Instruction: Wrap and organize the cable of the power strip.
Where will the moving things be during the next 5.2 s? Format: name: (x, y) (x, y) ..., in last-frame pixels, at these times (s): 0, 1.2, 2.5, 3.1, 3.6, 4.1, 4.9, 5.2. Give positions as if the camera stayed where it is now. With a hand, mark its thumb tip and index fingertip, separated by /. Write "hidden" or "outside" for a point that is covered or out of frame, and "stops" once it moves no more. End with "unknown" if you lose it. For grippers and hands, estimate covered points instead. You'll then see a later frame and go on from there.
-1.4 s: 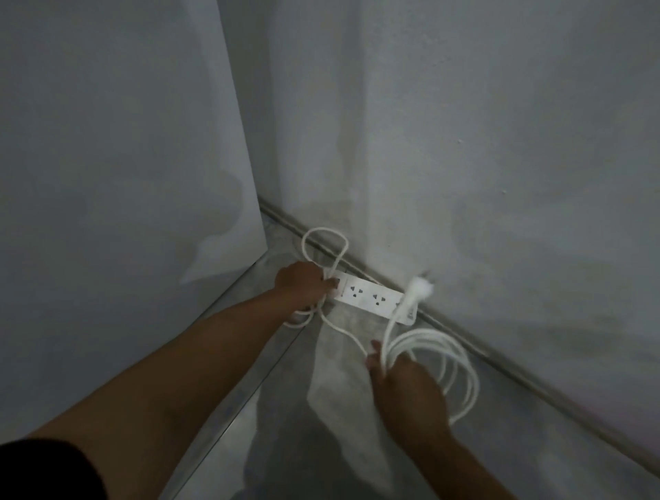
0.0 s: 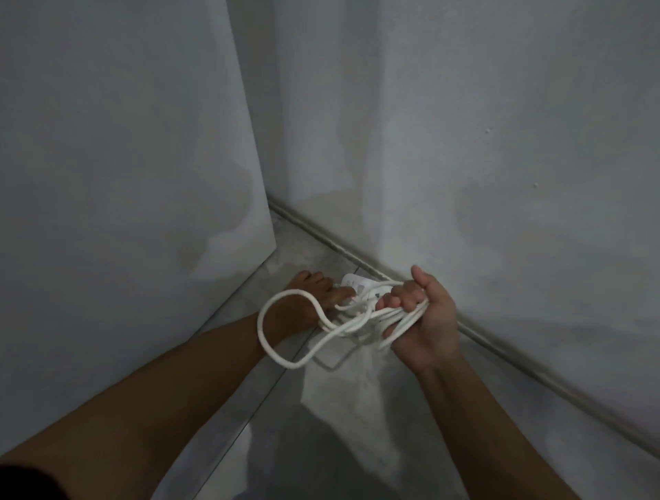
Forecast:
white power strip with long cable: (363, 289) (388, 289) (408, 307) (400, 309) (399, 303) (394, 301) (388, 287) (390, 294)
left hand: (335, 313)/(343, 298) (407, 318)/(400, 328) (334, 308)/(333, 291) (345, 317)/(346, 312) (358, 304)/(351, 295) (337, 306)/(347, 305) (341, 300)/(342, 283) (341, 288)/(335, 287)
right hand: (411, 268)/(423, 301) (453, 268)/(474, 304) (482, 265)/(503, 318) (541, 260)/(592, 306) (359, 359)/(355, 362) (340, 319)/(338, 303) (489, 257)/(500, 304) (468, 283)/(478, 325)

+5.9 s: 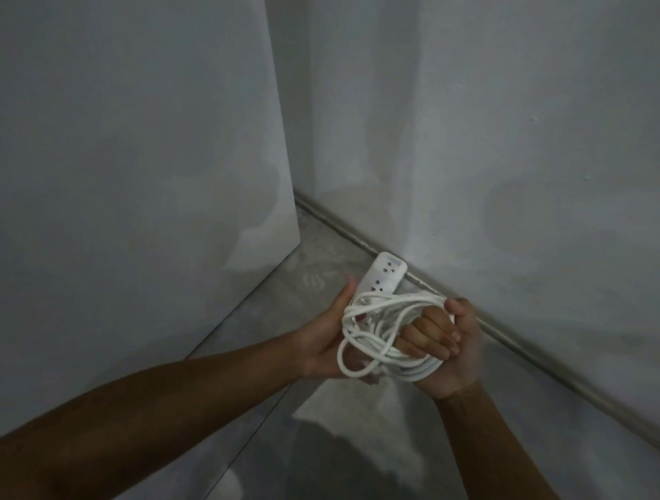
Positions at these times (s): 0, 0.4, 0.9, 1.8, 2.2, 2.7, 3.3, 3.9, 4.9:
white power strip with long cable: (377, 291) (321, 284) (358, 287) (376, 279) (372, 281) (391, 287) (399, 318) stops
left hand: (356, 281)/(404, 327) (337, 257)/(364, 306) (362, 314)/(373, 283) (415, 277)/(439, 318) (420, 299)/(438, 318) (431, 306)/(440, 315) (419, 312)/(417, 311) (413, 294)/(408, 301) (409, 286)/(409, 298)
right hand: (431, 302)/(444, 339) (446, 292)/(457, 324) (516, 278)/(526, 319) (478, 299)/(489, 333) (475, 304)/(485, 336) (457, 315)/(450, 320) (468, 324)/(443, 324) (468, 300)/(424, 331) (412, 322)/(433, 311)

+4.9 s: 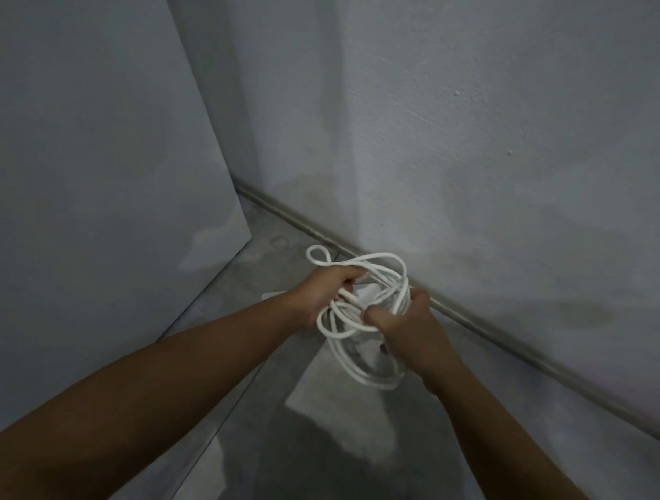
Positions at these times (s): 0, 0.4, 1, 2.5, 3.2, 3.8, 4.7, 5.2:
white power strip with long cable: (353, 304) (357, 313) (362, 315) (357, 291) (352, 285) (354, 289) (352, 294) (330, 271)
left hand: (361, 273)/(360, 285) (379, 302)/(388, 305) (377, 289)/(374, 302) (354, 284)/(359, 290) (365, 284)/(355, 280) (365, 286)/(371, 277) (370, 268)/(365, 280) (265, 317)/(272, 329)
right hand: (361, 309)/(385, 296) (394, 298)/(399, 324) (410, 293)/(365, 302) (387, 275)/(373, 285) (388, 291)/(386, 304) (398, 282)/(394, 295) (391, 288)/(384, 299) (408, 320)/(403, 323)

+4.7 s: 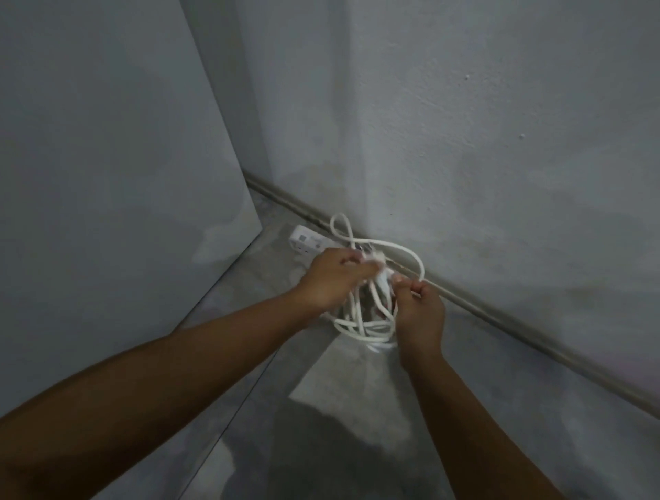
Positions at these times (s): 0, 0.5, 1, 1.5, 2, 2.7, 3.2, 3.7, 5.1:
white power strip with long cable: (361, 283) (339, 261) (320, 265) (304, 267) (302, 264) (307, 265) (307, 265) (320, 271) (339, 241)
left hand: (378, 257)/(373, 269) (276, 306)/(284, 317) (359, 312)/(361, 307) (356, 305)/(347, 303) (350, 315)/(370, 319) (343, 324)/(345, 324) (356, 323)/(319, 325) (306, 275)/(320, 252) (334, 276)/(346, 248)
right hand: (400, 277)/(393, 288) (417, 309)/(411, 312) (377, 306)/(367, 303) (382, 311)/(371, 318) (378, 315)/(381, 320) (394, 339)/(405, 354) (374, 335)/(396, 335) (373, 334)/(391, 328) (424, 296)/(447, 279)

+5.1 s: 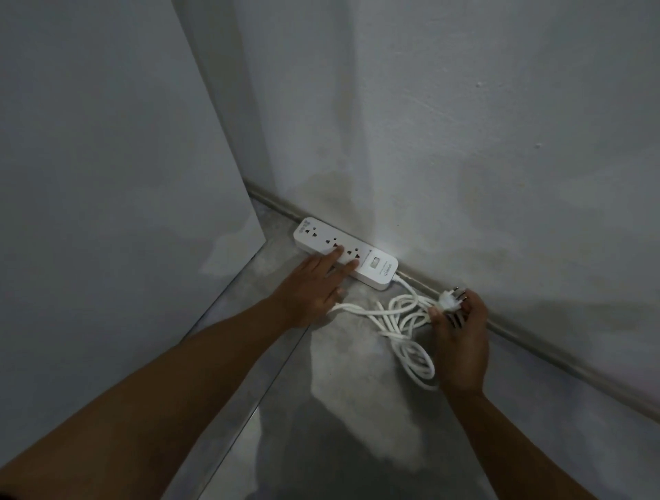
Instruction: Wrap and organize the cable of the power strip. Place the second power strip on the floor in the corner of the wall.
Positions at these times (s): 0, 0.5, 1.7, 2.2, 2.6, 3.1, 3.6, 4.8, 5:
left hand: (340, 288)/(353, 258) (350, 291)/(348, 258) (320, 294)/(326, 260) outside/(376, 461) unknown
right hand: (435, 308)/(459, 291) (412, 302)/(418, 283) (459, 324)/(461, 305) outside/(542, 488) unknown

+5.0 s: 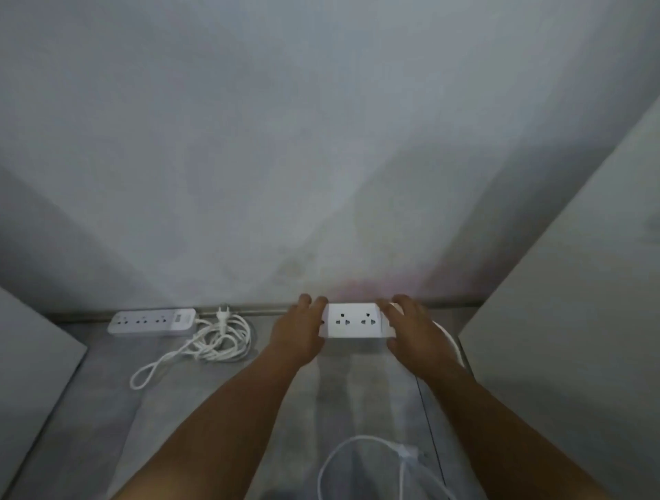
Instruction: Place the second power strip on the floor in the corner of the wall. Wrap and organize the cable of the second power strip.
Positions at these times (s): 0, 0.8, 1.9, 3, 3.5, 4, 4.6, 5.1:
white three-socket power strip with cable: (356, 320) (332, 306) (335, 313) (332, 350) (337, 313) (326, 323) (313, 344) (323, 331)
left hand: (321, 334)/(324, 300) (305, 318)/(302, 294) (322, 391)/(317, 383) (303, 459)/(311, 442) (304, 371)/(299, 380) (242, 313)/(247, 317) (261, 197)/(290, 238) (273, 252)/(294, 296)
right hand: (391, 335)/(380, 295) (357, 314)/(357, 290) (373, 346)/(373, 352) (366, 246)/(353, 247) (376, 202)/(396, 234) (364, 209)/(401, 258) (361, 253)/(335, 296) (370, 182)/(338, 189)

